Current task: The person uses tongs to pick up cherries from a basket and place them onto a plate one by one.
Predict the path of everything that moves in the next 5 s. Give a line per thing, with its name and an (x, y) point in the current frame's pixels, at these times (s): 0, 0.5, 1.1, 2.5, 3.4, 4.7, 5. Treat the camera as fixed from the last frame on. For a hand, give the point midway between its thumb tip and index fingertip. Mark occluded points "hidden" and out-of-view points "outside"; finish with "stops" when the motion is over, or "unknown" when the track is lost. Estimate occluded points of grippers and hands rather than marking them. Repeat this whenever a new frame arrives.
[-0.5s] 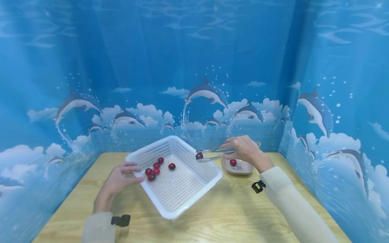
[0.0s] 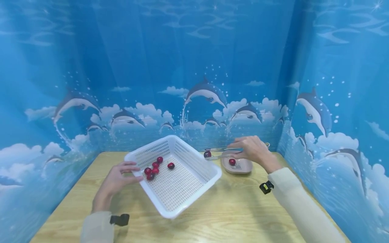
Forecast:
metal tongs: (226, 153) (235, 153) (243, 154) (254, 155) (254, 157) (234, 148) (231, 147)
dark red cherry: (207, 155) (216, 155) (224, 155) (237, 156) (238, 160) stops
right hand: (229, 153) (237, 155) (244, 154) (253, 157) (254, 159) (235, 149) (232, 149)

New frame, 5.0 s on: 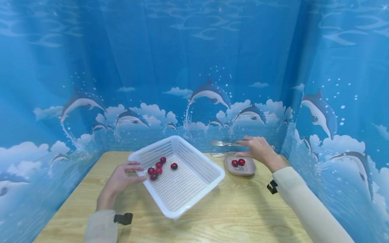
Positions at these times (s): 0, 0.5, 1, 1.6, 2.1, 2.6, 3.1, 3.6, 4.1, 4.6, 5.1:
metal tongs: (234, 148) (226, 151) (215, 152) (205, 152) (196, 152) (191, 153) (188, 154) (185, 155) (182, 157) (182, 157) (185, 155)
right hand: (235, 150) (228, 151) (217, 152) (205, 152) (197, 152) (192, 153) (189, 154) (187, 155) (185, 158) (185, 157) (185, 155)

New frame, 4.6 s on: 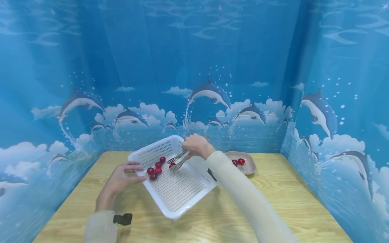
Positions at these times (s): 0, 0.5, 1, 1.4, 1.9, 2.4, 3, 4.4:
metal tongs: (182, 157) (185, 155) (192, 154) (192, 154) (191, 154) (192, 154) (195, 154) (216, 152)
red cherry: (172, 165) (171, 162) (176, 161) (175, 161) (174, 161) (175, 161) (178, 161) (197, 156)
right hand: (184, 157) (185, 155) (192, 155) (191, 155) (191, 155) (192, 155) (195, 155) (217, 152)

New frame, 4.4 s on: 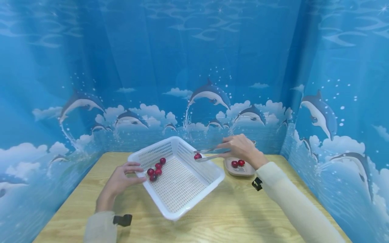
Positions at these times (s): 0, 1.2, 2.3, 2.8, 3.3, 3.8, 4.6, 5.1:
metal tongs: (216, 153) (242, 151) (252, 157) (254, 157) (256, 159) (251, 156) (231, 148) (217, 149)
red cherry: (198, 157) (222, 153) (235, 159) (238, 158) (241, 160) stops
right hand: (217, 153) (241, 151) (251, 158) (254, 159) (255, 161) (252, 157) (230, 149) (218, 148)

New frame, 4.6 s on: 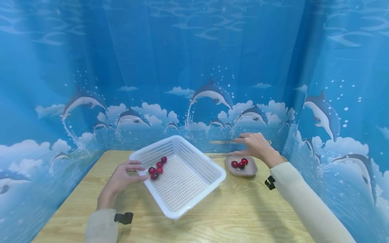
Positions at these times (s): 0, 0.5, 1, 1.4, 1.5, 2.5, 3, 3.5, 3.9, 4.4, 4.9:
metal tongs: (232, 148) (219, 148) (206, 152) (198, 154) (197, 155) (184, 158) (183, 158) (177, 160) (171, 163) (167, 166) (165, 167)
right hand: (232, 149) (219, 148) (205, 152) (197, 155) (195, 155) (185, 158) (184, 159) (178, 160) (173, 163) (171, 165) (169, 166)

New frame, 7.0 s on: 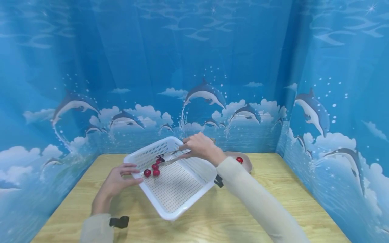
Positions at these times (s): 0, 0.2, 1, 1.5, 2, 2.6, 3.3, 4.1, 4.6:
metal tongs: (176, 156) (180, 155) (188, 154) (196, 153) (205, 153) (216, 151) (231, 150) (243, 153) (247, 158)
dark red cherry: (160, 160) (164, 159) (170, 159) (177, 157) (185, 155) (196, 152) (209, 152) (222, 154) (227, 158)
right hand: (178, 156) (182, 155) (190, 154) (197, 154) (207, 153) (218, 152) (233, 152) (245, 155) (248, 159)

